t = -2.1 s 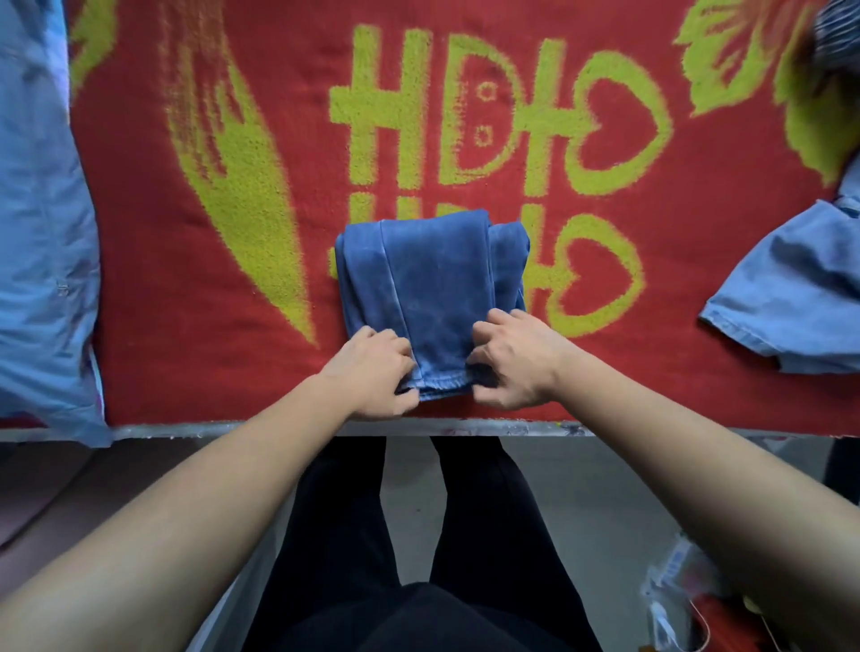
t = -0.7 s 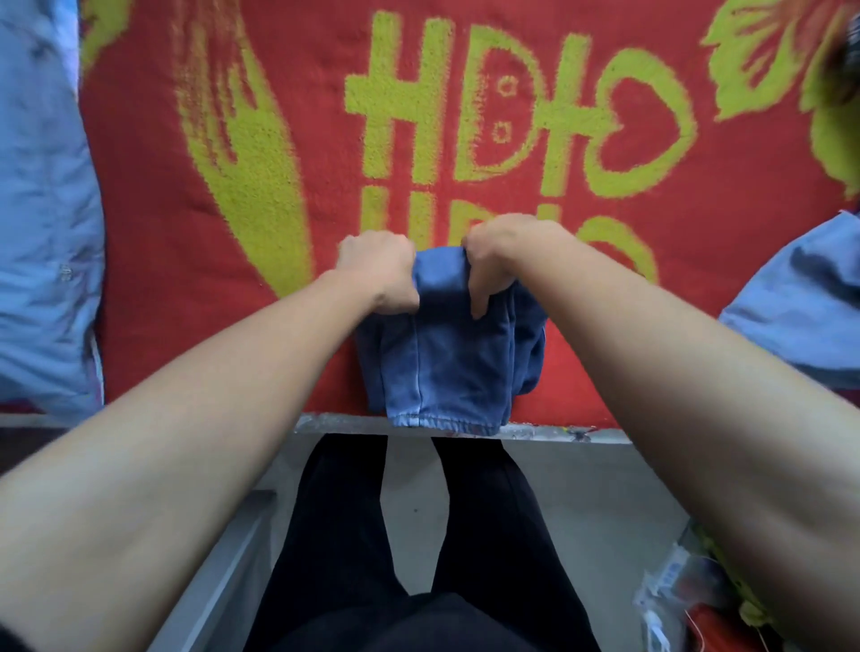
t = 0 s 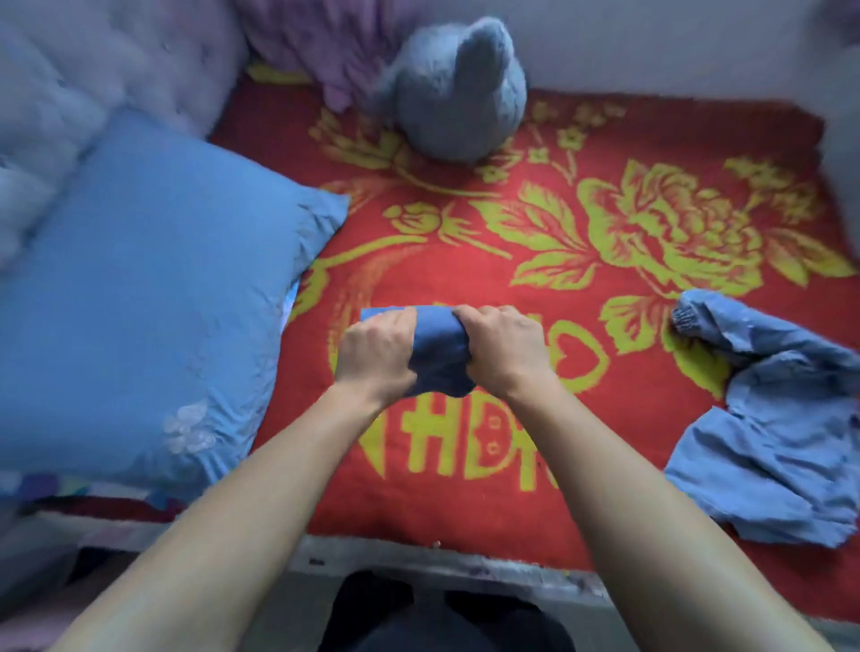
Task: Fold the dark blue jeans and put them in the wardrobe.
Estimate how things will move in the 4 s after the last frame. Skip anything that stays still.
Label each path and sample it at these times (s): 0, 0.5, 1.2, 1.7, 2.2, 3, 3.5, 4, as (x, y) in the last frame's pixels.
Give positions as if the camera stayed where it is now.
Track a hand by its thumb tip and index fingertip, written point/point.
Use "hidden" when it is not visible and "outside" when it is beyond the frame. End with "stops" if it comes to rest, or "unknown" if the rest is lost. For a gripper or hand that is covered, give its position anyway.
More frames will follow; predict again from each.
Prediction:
dark blue jeans: (439, 350) (346, 295) hidden hidden hidden hidden hidden hidden
left hand: (397, 375)/(405, 337) (289, 377)/(264, 278) unknown
right hand: (475, 355)/(459, 320) (411, 269)/(344, 198) unknown

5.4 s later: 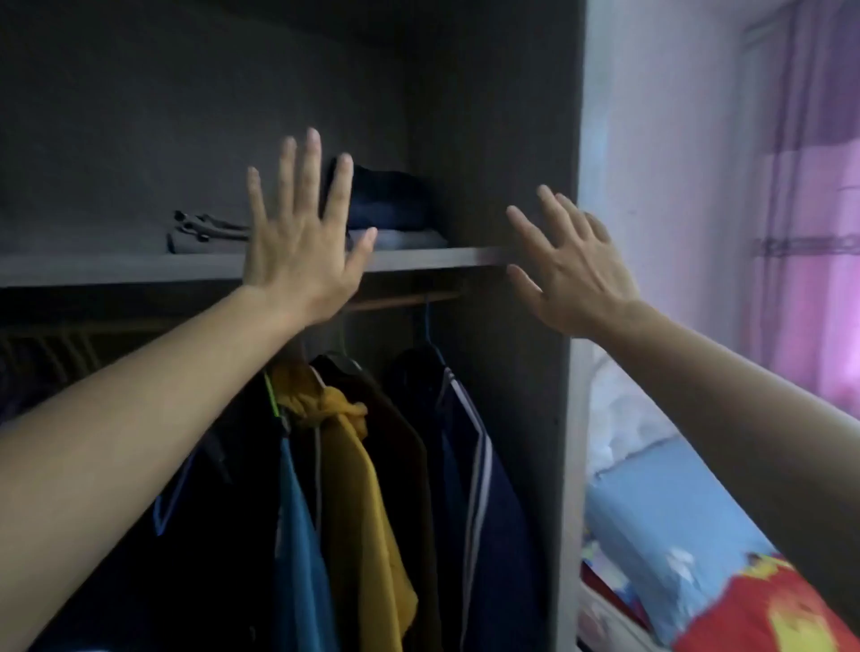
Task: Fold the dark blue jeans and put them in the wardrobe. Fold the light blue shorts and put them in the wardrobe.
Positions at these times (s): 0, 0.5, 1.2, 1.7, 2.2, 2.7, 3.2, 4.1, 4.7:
left hand: (372, 227)/(338, 151) outside outside outside outside outside outside outside outside
right hand: (512, 264)/(518, 207) outside unknown

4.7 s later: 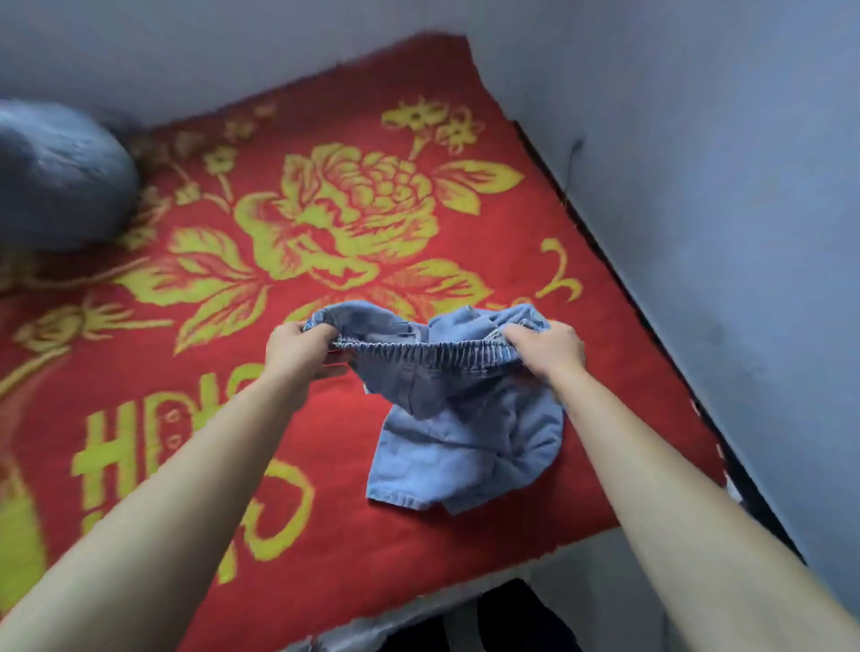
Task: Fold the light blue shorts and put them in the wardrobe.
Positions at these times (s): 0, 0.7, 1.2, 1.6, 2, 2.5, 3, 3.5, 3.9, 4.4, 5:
light blue cargo pants: (450, 397) outside (173, 469) (324, 590) outside outside (172, 359) hidden (254, 260) (357, 393) (397, 451)

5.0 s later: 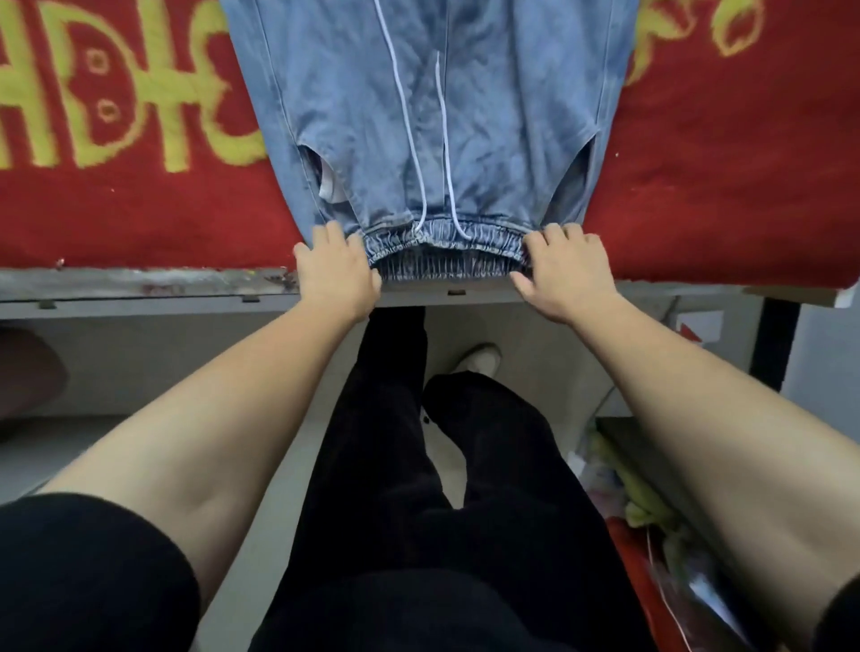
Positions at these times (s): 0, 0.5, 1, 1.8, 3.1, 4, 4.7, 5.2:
light blue cargo pants: (437, 94) (438, 91) (443, 106) (435, 57) outside outside outside outside
left hand: (372, 269)/(347, 248) (349, 277)/(373, 238) (472, 230)/(467, 219) (539, 227)/(533, 236) (253, 132)/(249, 122) outside outside (297, 162)/(294, 212)
right hand: (516, 273)/(536, 242) (553, 268)/(534, 253) (624, 135)/(627, 130) (612, 68)/(605, 42) outside outside outside (379, 167)/(403, 184)

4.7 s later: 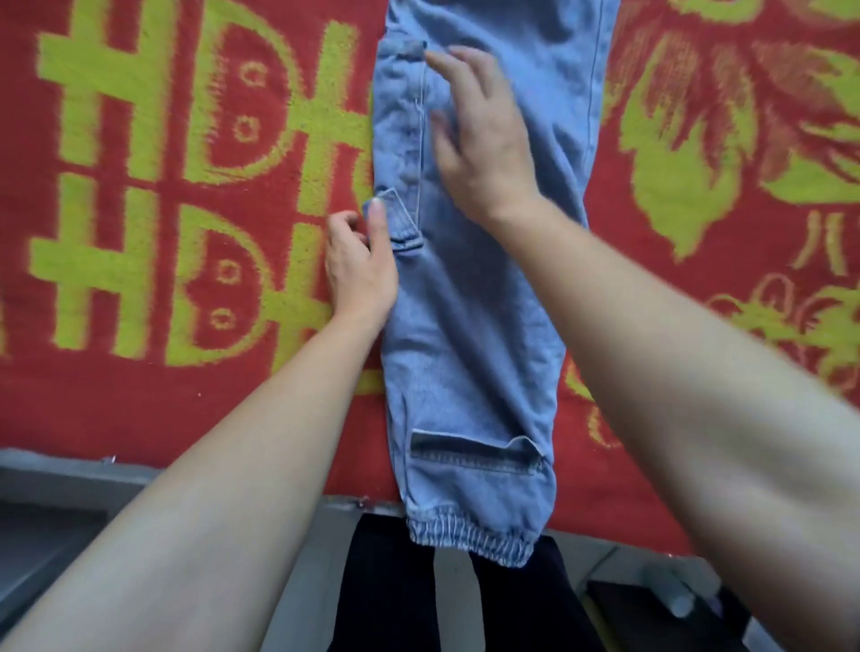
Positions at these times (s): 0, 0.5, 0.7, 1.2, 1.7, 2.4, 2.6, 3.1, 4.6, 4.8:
light blue cargo pants: (477, 249) (482, 269) (492, 295) (555, 474) (558, 411) (493, 255) (493, 260) (496, 347) (489, 279) (489, 279)
left hand: (375, 207)/(362, 226) (442, 453)/(408, 468) (449, 478)/(414, 481) outside (470, 547)/(468, 538) (450, 329)/(399, 316) (450, 331)/(403, 317) (462, 457)/(419, 440) (397, 100)/(388, 99) (401, 128)/(366, 129)
right hand: (445, 118)/(442, 67) (517, 457)/(521, 450) (510, 492)/(528, 474) outside (610, 524)/(601, 546) (527, 326)/(569, 314) (530, 329)/(567, 317) (536, 444)/(571, 429) (532, 115)/(567, 44) (526, 133)/(574, 44)

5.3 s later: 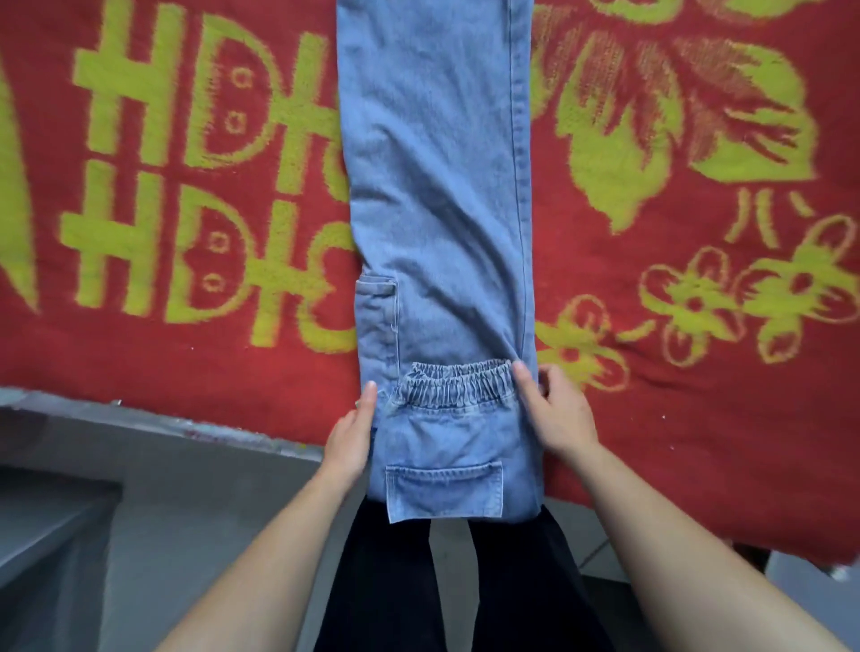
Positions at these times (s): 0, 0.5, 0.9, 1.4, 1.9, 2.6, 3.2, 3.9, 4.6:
light blue cargo pants: (446, 269) (447, 307) (442, 272) (434, 201) (438, 190) (438, 201) (437, 281) (438, 303) (439, 299)
left hand: (372, 381)/(384, 405) (419, 417)/(392, 427) (412, 420)/(399, 431) (354, 238)/(314, 216) (407, 231)/(394, 199) (423, 356)/(407, 269) (406, 440)/(416, 336) (316, 243)/(293, 229) (397, 291)/(391, 187)
right hand: (518, 365)/(529, 388) (436, 542)/(468, 447) (489, 468)/(479, 428) (487, 200)/(505, 149) (453, 237)/(475, 188) (466, 348)/(481, 270) (496, 419)/(480, 337) (504, 230)/(524, 182) (463, 281)/(438, 187)

